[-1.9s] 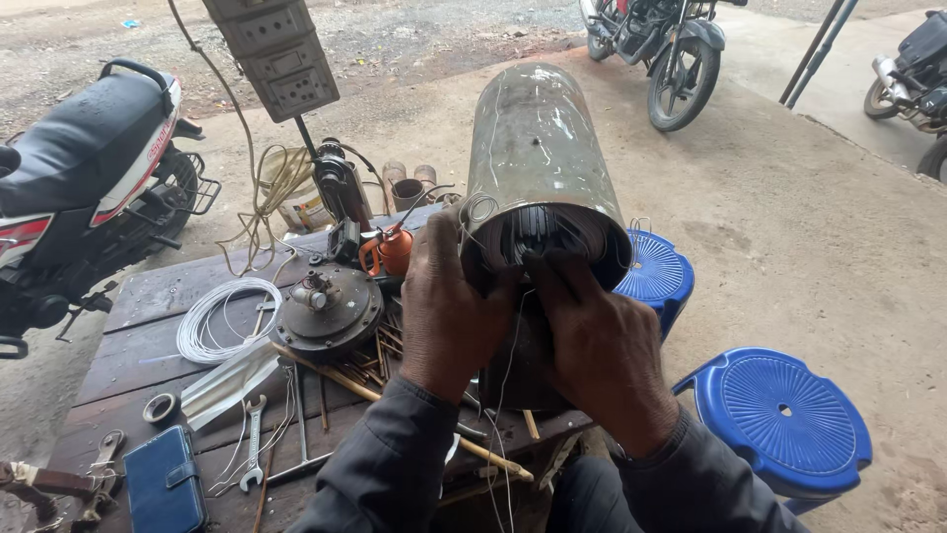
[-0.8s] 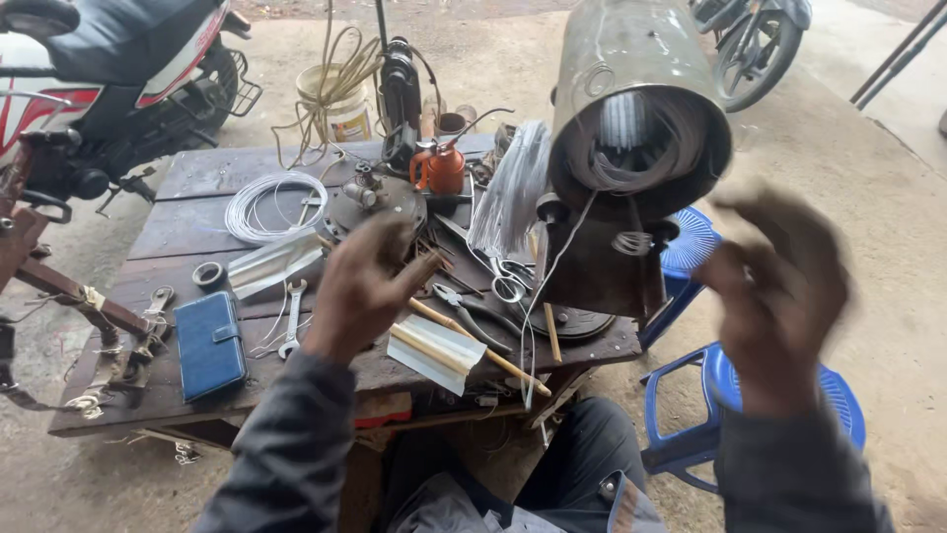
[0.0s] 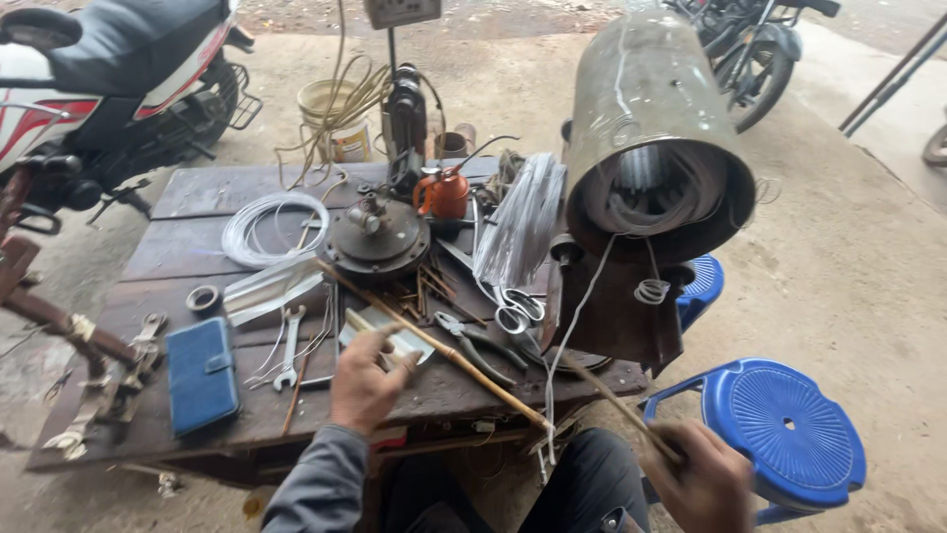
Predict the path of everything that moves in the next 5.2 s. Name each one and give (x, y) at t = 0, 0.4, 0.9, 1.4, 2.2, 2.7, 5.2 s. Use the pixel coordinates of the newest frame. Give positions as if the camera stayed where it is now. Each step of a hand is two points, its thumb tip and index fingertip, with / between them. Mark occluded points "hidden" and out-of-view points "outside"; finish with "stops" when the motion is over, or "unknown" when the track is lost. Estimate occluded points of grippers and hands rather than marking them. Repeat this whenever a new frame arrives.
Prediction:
grey-green cylindrical motor stator: (654, 136) (654, 136) (639, 145) (622, 142) (628, 143) (624, 147) hidden
flat wooden stick: (629, 415) (785, 448) (628, 363) (617, 336) (592, 319) (593, 296) hidden
folded white insulation sheet with wooden pegs: (388, 341) (330, 368) stops
left hand: (424, 349)/(404, 319) (550, 236)/(540, 133) (603, 192)/(577, 91) (578, 211)/(542, 130) (549, 241)/(535, 142) (540, 249)/(529, 151) outside
right hand: (643, 442)/(655, 428) outside outside/(591, 437) (540, 480)/(579, 412) (512, 400)/(518, 386) (534, 376)/(533, 365) (246, 526)/(205, 499)

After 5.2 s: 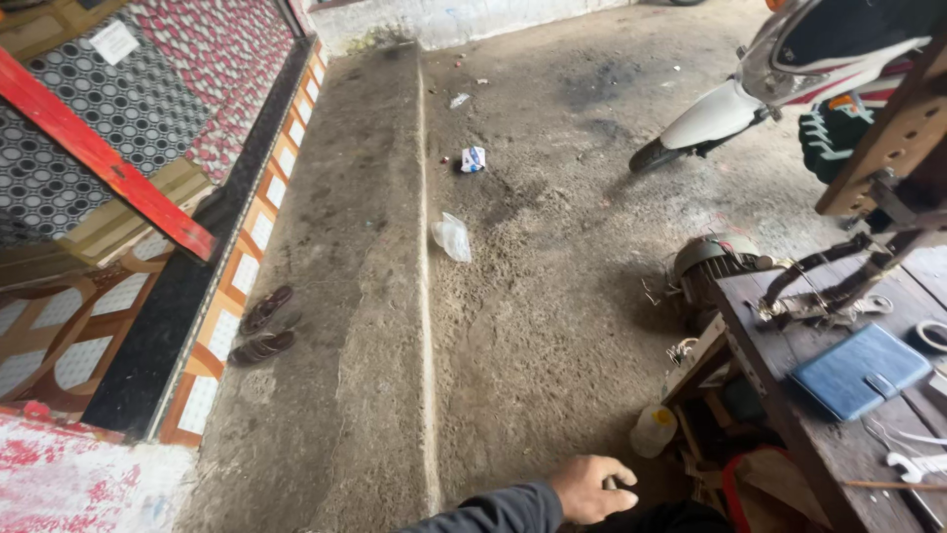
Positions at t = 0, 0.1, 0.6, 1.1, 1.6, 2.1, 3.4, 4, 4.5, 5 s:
left hand: (642, 500)/(638, 478) (666, 512)/(665, 489) outside outside unknown
right hand: (830, 530)/(844, 482) (815, 527)/(830, 479) outside outside unknown

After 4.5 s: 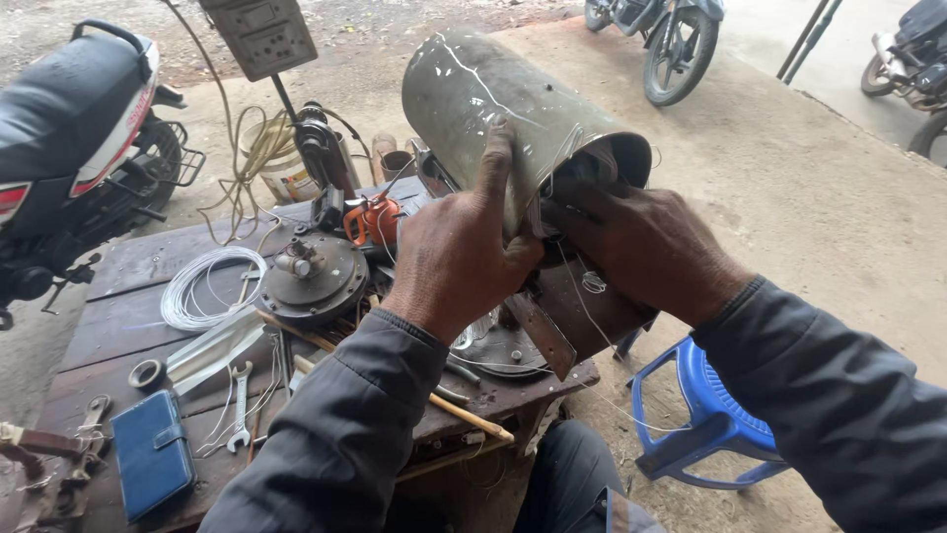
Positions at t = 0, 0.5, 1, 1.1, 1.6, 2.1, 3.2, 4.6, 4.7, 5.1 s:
grey-green cylindrical motor stator: (518, 130) (505, 133) (457, 190) (457, 190) (457, 190) (478, 184) (280, 339) (356, 285) (375, 263) (373, 255)
rusty metal swivel stand: (577, 311) (577, 311) (577, 311) (577, 311) (542, 364) (511, 288) (407, 486) (415, 430) (417, 418) (388, 374)
large coil of white winding wire: (430, 244) (430, 244) (430, 244) (430, 244) (430, 244) (496, 362) hidden (560, 342) (552, 346) (522, 378)
left hand: (528, 245)/(497, 117) (525, 251)/(483, 139) (448, 343)/(402, 232) (402, 375)/(364, 294) (335, 463)/(325, 438) (274, 495)/(265, 463) (411, 494)/(407, 435) (389, 367)/(350, 310) (393, 351)/(336, 302) (350, 291)/(357, 273)
right hand: (575, 245)/(551, 216) (559, 240)/(552, 230) (630, 353)/(664, 315) (646, 373)/(679, 346) (602, 345)/(631, 316) (805, 232)/(767, 249) (440, 430)/(450, 363) (575, 235)/(581, 224) (571, 149)/(588, 136) outside/(502, 97)

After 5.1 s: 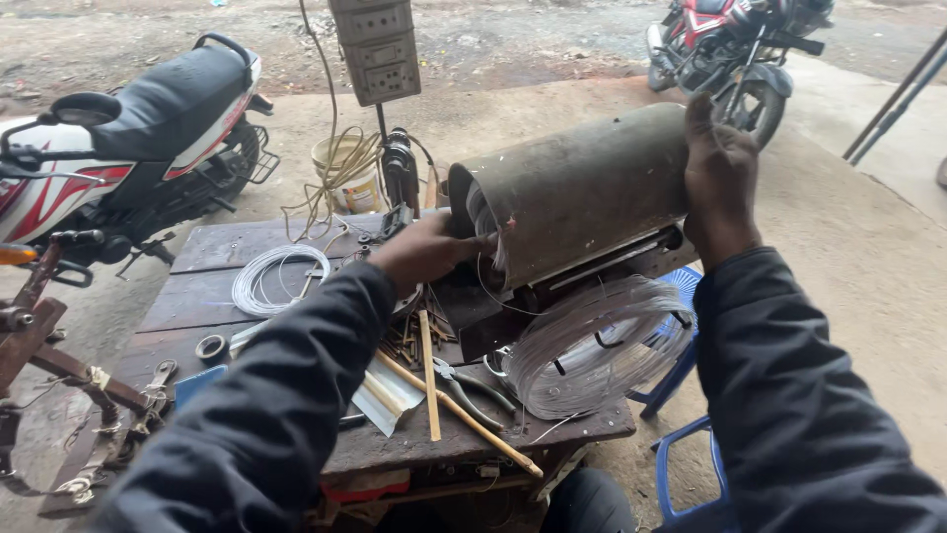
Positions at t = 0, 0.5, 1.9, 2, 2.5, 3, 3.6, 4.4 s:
grey-green cylindrical motor stator: (577, 192) (582, 178) (579, 231) (579, 231) (579, 218) (578, 214) (557, 229) (557, 229)
rusty metal swivel stand: (525, 303) (522, 312) (572, 431) stops
large coil of white winding wire: (604, 348) (596, 349) (461, 301) stops
left hand: (508, 238)/(502, 232) (477, 256)/(477, 229) (403, 401)/(395, 360) (421, 412)/(412, 368) (575, 368)/(592, 304) (592, 320)/(588, 327) (524, 436)/(538, 388) (166, 467)/(110, 442)
right hand: (702, 49)/(659, 111) (723, 129)/(677, 138) outside outside/(598, 515) (649, 373)/(643, 328) (646, 397)/(640, 328) (632, 408)/(639, 352) outside

